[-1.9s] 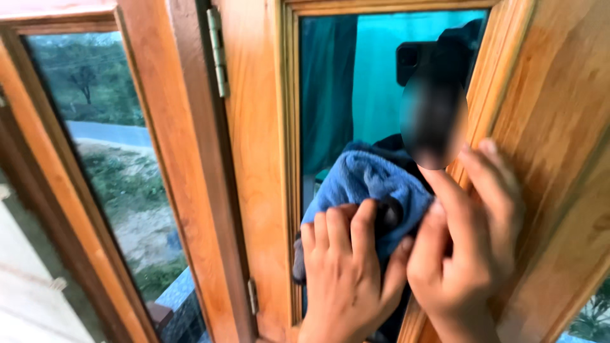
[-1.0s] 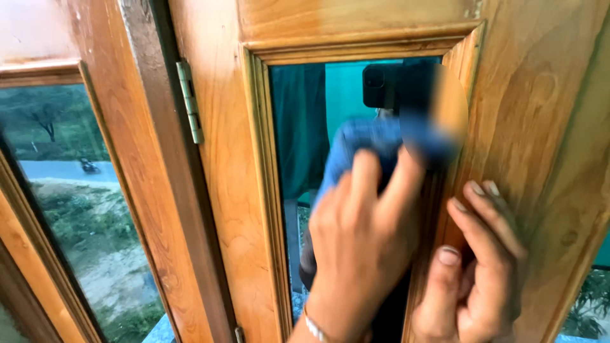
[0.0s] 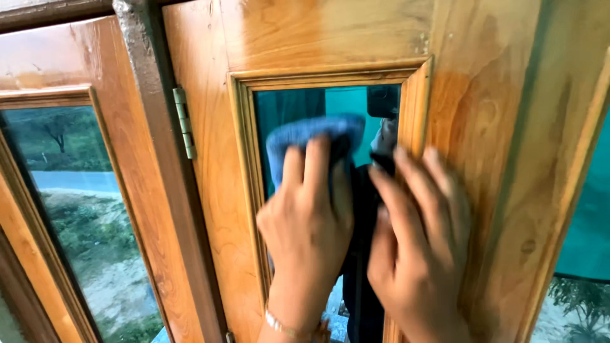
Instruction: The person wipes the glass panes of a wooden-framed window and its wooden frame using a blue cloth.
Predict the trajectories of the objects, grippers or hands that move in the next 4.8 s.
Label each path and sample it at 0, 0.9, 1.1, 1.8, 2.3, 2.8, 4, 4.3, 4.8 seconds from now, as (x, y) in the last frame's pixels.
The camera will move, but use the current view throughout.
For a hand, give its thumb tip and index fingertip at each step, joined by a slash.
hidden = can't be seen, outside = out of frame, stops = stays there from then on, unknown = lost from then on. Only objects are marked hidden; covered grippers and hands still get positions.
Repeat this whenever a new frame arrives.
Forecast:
blue cleaning cloth: (313, 143) (343, 209) (334, 166) (344, 230) (360, 301) (319, 326) (284, 326) (303, 342) (306, 308)
left hand: (338, 167)/(326, 146) (370, 223)/(358, 191) (369, 190)/(355, 165) (373, 257)/(357, 230) (385, 326)/(370, 300) (344, 336)/(330, 321) (306, 334)/(288, 321) outside/(312, 337) (330, 324)/(313, 309)
right hand: (390, 204)/(378, 163) (392, 135)/(371, 94) (390, 144)/(370, 101) (393, 199)/(387, 150) (386, 196)/(377, 145) (354, 294)/(331, 259) (388, 316)/(377, 287) (386, 324)/(374, 293) (377, 339)/(365, 309)

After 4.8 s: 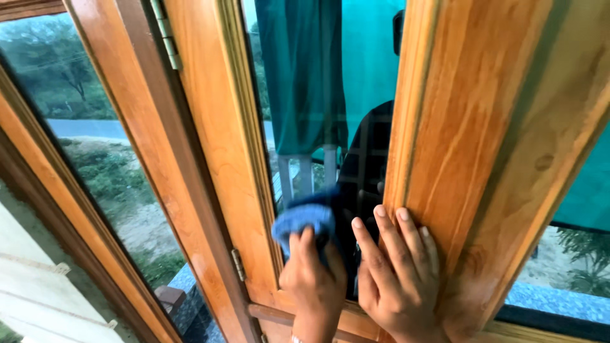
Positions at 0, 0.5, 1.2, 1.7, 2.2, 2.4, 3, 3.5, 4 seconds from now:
blue cleaning cloth: (305, 225) (315, 257) (334, 255) (313, 264) (289, 222) (312, 272) (298, 228) (313, 168) (353, 217)
left hand: (328, 239)/(312, 225) (337, 267)/(324, 253) (354, 270)/(341, 254) (334, 267)/(319, 256) (308, 232)/(293, 221) (330, 270)/(315, 257) (318, 235)/(303, 224) (336, 187)/(324, 170) (371, 233)/(363, 215)
right hand: (372, 252)/(361, 223) (369, 260)/(374, 226) (382, 268)/(383, 236) (387, 273)/(386, 240) (393, 273)/(391, 243) (395, 276)/(392, 242) (390, 273)/(390, 245) (390, 272)/(391, 245) (396, 280)/(399, 251)

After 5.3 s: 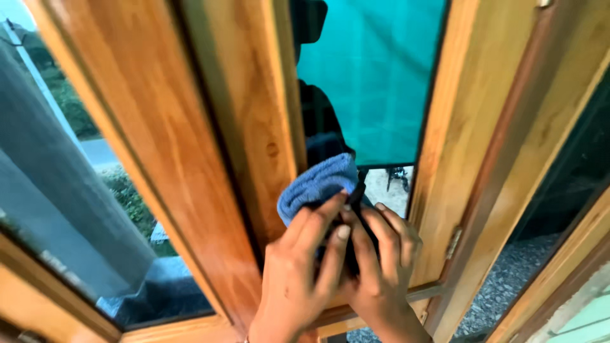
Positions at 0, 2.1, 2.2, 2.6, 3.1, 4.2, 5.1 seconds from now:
blue cleaning cloth: (319, 191) hidden outside hidden hidden hidden hidden

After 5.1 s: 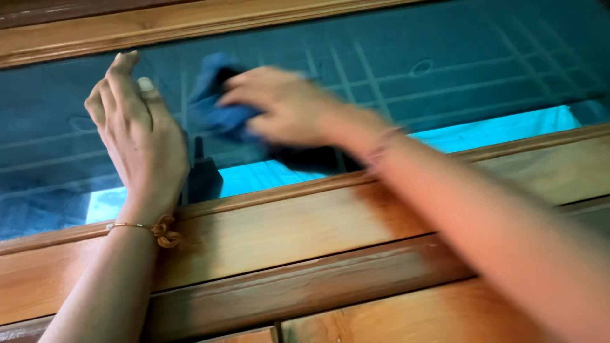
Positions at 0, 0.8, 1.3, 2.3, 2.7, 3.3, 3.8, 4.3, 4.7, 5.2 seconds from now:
blue cleaning cloth: (227, 97) (368, 88) (411, 99) (418, 37) outside (498, 82) (378, 84) (513, 64) (348, 135) (342, 77)
left hand: (144, 86)/(135, 62) (224, 96)/(210, 66) (394, 86)/(375, 50) (427, 76)/(393, 42) (438, 77)/(406, 41) (419, 90)/(394, 53) (325, 93)/(297, 63) (321, 124)/(294, 86) (301, 128)/(275, 89) (251, 121)/(241, 86)
right hand: (262, 125)/(237, 104) (396, 116)/(363, 89) (400, 133)/(385, 106) (421, 38)/(414, 24) outside (523, 109)/(498, 74) (384, 104)/(363, 75) (491, 72)/(495, 46) (385, 153)/(343, 136) (341, 86)/(335, 59)

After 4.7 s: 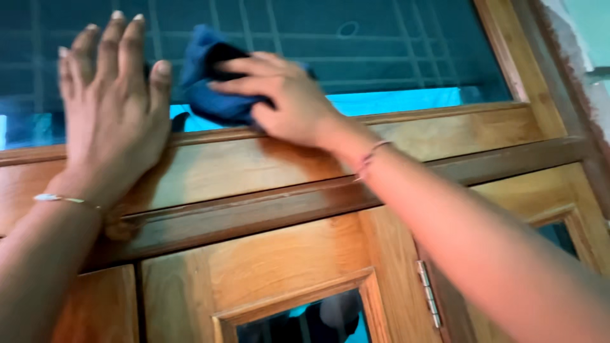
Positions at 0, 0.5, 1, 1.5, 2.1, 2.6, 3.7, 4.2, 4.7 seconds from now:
blue cleaning cloth: (224, 81) (230, 16) (11, 26) outside outside outside outside (248, 74) (151, 81)
left hand: (159, 66)/(129, 15) (89, 48)/(77, 2) (44, 44)/outside outside outside outside outside outside (82, 88)/(73, 51)
right hand: (262, 104)/(218, 82) (228, 25)/outside (195, 18)/outside outside outside outside outside (216, 80)/(219, 28) (164, 129)/(129, 95)

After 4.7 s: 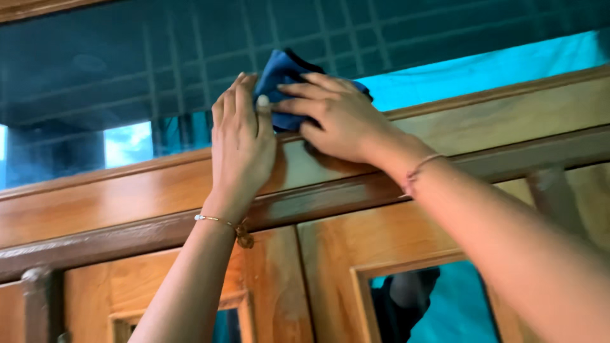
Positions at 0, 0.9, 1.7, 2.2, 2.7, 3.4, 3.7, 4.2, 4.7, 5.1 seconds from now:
blue cleaning cloth: (297, 88) (471, 41) outside (243, 25) outside (405, 8) (278, 64) (523, 8) (433, 28) (331, 33)
left hand: (263, 100)/(254, 75) (304, 127)/(289, 92) (265, 81)/(244, 50) (224, 61)/(200, 28) (229, 56)/(205, 21) (245, 56)/(219, 24) (245, 54)/(223, 24) (314, 61)/(293, 27) (327, 50)/(306, 21) (312, 45)/(286, 18)
right hand: (306, 124)/(283, 100) (479, 68)/(462, 47) (457, 14)/outside (251, 51)/(231, 25) (351, 1)/outside (367, 27)/outside (274, 110)/(255, 80) (473, 10)/outside (440, 49)/(427, 18) (329, 74)/(315, 43)

